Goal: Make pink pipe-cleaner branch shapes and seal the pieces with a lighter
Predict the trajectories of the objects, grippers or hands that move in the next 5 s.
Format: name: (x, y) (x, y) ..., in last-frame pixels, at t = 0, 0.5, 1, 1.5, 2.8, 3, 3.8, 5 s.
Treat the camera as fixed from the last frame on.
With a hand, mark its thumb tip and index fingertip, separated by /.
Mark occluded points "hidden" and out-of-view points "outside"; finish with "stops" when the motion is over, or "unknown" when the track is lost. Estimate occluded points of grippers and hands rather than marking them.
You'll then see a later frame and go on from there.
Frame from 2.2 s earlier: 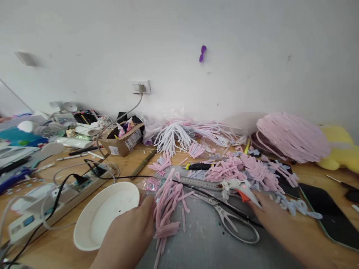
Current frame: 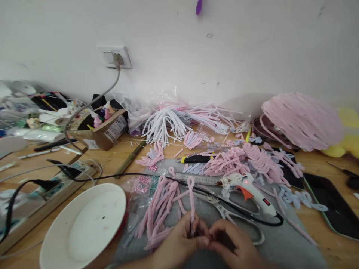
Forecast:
long pink pipe-cleaner stem with looped tip: (192, 209) (196, 221) (187, 213) (194, 218) (189, 222) (189, 222) (171, 202) (159, 189)
left hand: (214, 243)/(197, 234) (209, 241)/(196, 246) (205, 233)/(192, 239) (209, 237)/(205, 233) (199, 239)/(192, 245) (201, 241)/(192, 246) (180, 209)/(175, 218) (172, 191)/(181, 204)
right hand: (210, 243)/(209, 242) (206, 247)/(203, 250) (204, 242)/(204, 243) (212, 237)/(203, 238) (211, 263)/(196, 237) (212, 268)/(198, 239) (221, 264)/(223, 267) (187, 238)/(186, 238)

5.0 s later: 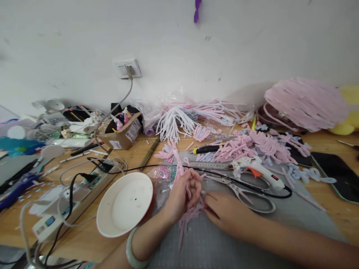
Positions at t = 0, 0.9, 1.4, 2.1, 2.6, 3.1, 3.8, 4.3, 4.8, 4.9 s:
long pink pipe-cleaner stem with looped tip: (181, 169) (206, 191) (203, 190) (209, 194) (205, 191) (202, 190) (212, 201) (213, 200) (220, 205) (220, 205)
short pink pipe-cleaner piece: hidden (219, 200) (216, 196) (221, 207) (219, 201) (220, 193) (217, 194) (216, 194) (221, 201) (221, 201)
left hand: (191, 170)/(199, 179) (220, 196)/(216, 198) (216, 192)/(210, 197) (223, 202)/(217, 206) (218, 195)/(213, 198) (206, 180)/(208, 188) (218, 196)/(216, 202) (216, 193)/(215, 202) (225, 204)/(217, 215) (223, 206)/(217, 217)
right hand: (207, 209)/(206, 210) (221, 205)/(222, 204) (224, 203)/(221, 204) (229, 214)/(224, 218) (228, 203)/(222, 205) (228, 193)/(224, 196) (227, 192)/(220, 193) (225, 195)/(221, 196) (223, 196)/(225, 202) (222, 194)/(228, 205)

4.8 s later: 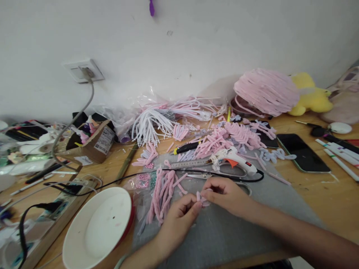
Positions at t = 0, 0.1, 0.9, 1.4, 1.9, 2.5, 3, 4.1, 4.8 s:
white hot glue gun with orange trigger: (232, 158) (232, 158) (237, 148) (220, 166) (213, 161) (203, 165) (233, 163) (230, 180) (230, 180)
long pink pipe-cleaner stem with looped tip: (200, 203) (200, 203) (184, 191) (204, 204) (207, 200) (204, 210) (203, 202) (203, 199) (202, 198)
short pink pipe-cleaner piece: (200, 199) (201, 199) (184, 186) (204, 205) (208, 218) hidden hidden hidden hidden
left hand: (203, 202)/(198, 214) (202, 203)/(198, 215) (185, 183)/(183, 190) (206, 203)/(202, 206) (201, 220)/(211, 220) (209, 241)/(214, 230) (214, 230)/(216, 220) (215, 228)/(214, 218) (215, 227)/(215, 219)
right hand: (201, 193)/(205, 199) (200, 192)/(208, 201) (239, 152)/(247, 164) (211, 196)/(216, 185) (214, 187)/(215, 177) (203, 178)/(206, 171) (226, 174)/(231, 174) (232, 184)/(233, 182) (233, 184)/(231, 181)

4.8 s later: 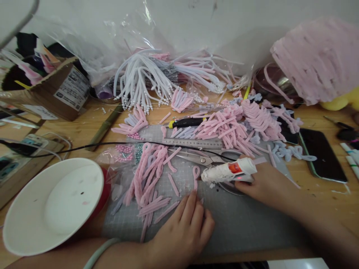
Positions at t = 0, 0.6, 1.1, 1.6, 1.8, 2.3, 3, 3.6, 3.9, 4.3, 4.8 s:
white hot glue gun with orange trigger: (232, 171) (232, 171) (232, 161) (251, 136) stops
short pink pipe-cleaner piece: hidden hidden (202, 201) (207, 206) (210, 206) (208, 211) (199, 181) stops
left hand: (205, 225)/(207, 213) (205, 225)/(206, 212) (206, 225)/(206, 213) (205, 224)/(207, 213) (205, 225)/(208, 212) (200, 216)/(204, 217) (200, 213)/(205, 201) stops
right hand: (235, 178)/(234, 173) (237, 178)/(232, 172) (232, 172)/(245, 173) (249, 137)/(259, 154) (254, 139)/(258, 145) (216, 205)/(211, 205) (212, 172)/(207, 178) (209, 173)/(205, 176) (208, 174)/(205, 176) (204, 173)/(203, 176) (203, 173)/(202, 176)

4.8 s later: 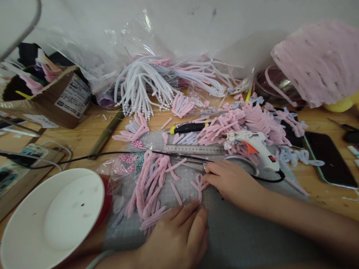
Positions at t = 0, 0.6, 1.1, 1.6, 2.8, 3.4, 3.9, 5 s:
long pink pipe-cleaner stem with looped tip: (200, 197) (200, 197) (200, 197) (201, 198) (205, 217) stops
left hand: (206, 228)/(209, 213) (206, 225)/(209, 211) (206, 227)/(210, 212) (206, 226)/(210, 212) (201, 221)/(205, 213) (201, 212)/(202, 183) (201, 212)/(199, 178) (206, 213)/(200, 185)
right hand: (207, 182)/(206, 184) (209, 181)/(207, 183) (213, 209)/(204, 201) (209, 207)/(198, 192) (212, 197)/(204, 189) (213, 195)/(205, 188) (210, 198)/(202, 191) (207, 192)/(202, 189)

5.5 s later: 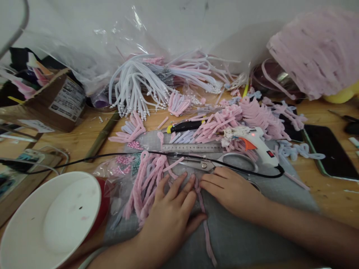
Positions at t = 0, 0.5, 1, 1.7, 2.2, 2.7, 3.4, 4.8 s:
white hot glue gun with orange trigger: (252, 139) (252, 139) (252, 139) (251, 139) (278, 133) (239, 163) (230, 176) (232, 176)
left hand: (204, 212)/(198, 193) (205, 212)/(197, 197) (205, 213)/(198, 198) (203, 216)/(194, 187) (198, 209)/(195, 179) stops
right hand: (206, 191)/(201, 187) (208, 196)/(204, 191) (209, 195)/(204, 191) (262, 144)/(267, 132) (281, 141)/(280, 130) (244, 174)/(255, 147) (244, 176)/(241, 168) (245, 177)/(243, 166)

